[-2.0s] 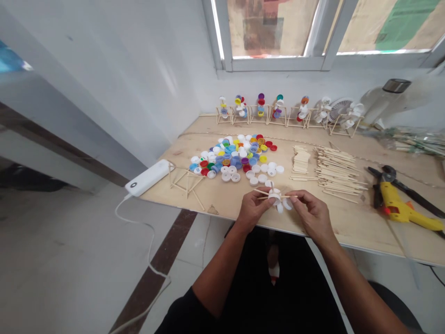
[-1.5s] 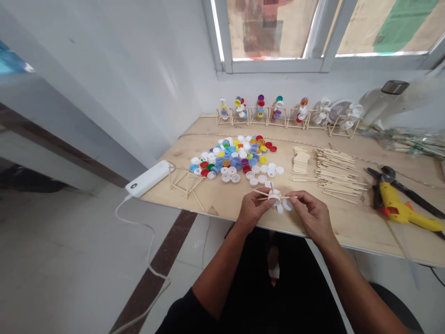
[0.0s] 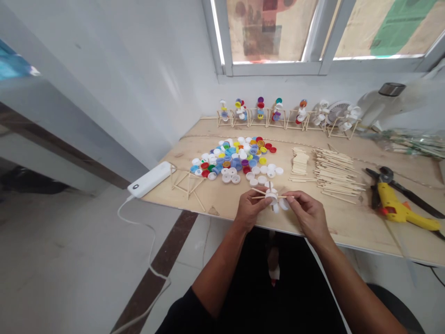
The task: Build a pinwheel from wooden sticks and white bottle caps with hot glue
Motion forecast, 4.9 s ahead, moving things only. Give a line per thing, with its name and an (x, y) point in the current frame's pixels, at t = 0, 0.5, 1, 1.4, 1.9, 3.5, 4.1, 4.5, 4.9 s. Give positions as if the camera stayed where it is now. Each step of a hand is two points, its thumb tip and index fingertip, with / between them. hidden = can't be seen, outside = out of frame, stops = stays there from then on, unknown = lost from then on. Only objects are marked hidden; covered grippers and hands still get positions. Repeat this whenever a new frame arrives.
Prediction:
yellow hot glue gun: (394, 207) (394, 207) (394, 207) (394, 207) (393, 203) hidden (335, 211) (327, 212) (325, 211)
right hand: (288, 198)/(283, 197) (284, 201)/(280, 200) (304, 201)/(299, 197) (384, 194)/(383, 182) (402, 202)/(404, 190) unknown

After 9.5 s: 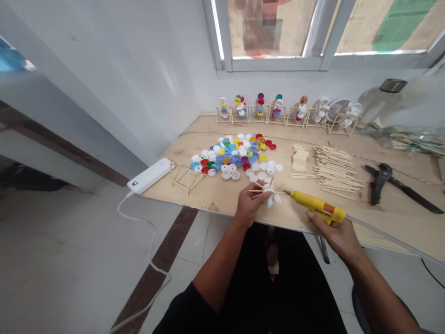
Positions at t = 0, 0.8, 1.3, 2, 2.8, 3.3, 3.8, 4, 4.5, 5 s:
yellow hot glue gun: (318, 206) (318, 207) (320, 208) (321, 208) (323, 209) (347, 201) (390, 197) (405, 196) (385, 197) (391, 201)
left hand: (271, 193)/(267, 187) (271, 193)/(266, 186) (271, 194)/(266, 187) (271, 193)/(266, 187) (271, 193)/(267, 187) (271, 192)/(266, 187) (270, 194)/(267, 187) (270, 193)/(266, 187) (266, 190)/(263, 185) (260, 185)/(258, 180)
right hand: (307, 211)/(309, 208) (306, 212)/(310, 210) (307, 214)/(311, 211) (310, 214)/(314, 214) (311, 214)/(315, 213) (333, 205)/(335, 205) unknown

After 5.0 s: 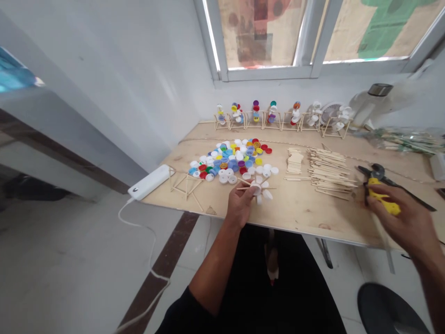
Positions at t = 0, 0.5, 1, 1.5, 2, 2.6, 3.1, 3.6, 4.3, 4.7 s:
stick and white cap pinwheel: (257, 188) (247, 188) (247, 189) (249, 189) (263, 192) stops
white bottle cap: (265, 185) (265, 185) (268, 186) (286, 192) (298, 195) (291, 192) (286, 195) (282, 195) stops
left hand: (254, 187)/(253, 183) (245, 189)/(244, 185) (244, 189)/(244, 185) (249, 189)/(247, 185) (264, 193)/(262, 189) (265, 195)/(264, 191) stops
right hand: (369, 198)/(368, 190) (274, 188)/(273, 182) (267, 190)/(268, 185) (286, 193)/(283, 189) (298, 195)/(296, 189) (294, 193)/(292, 189) (288, 196)/(286, 190) (284, 197)/(282, 192) stops

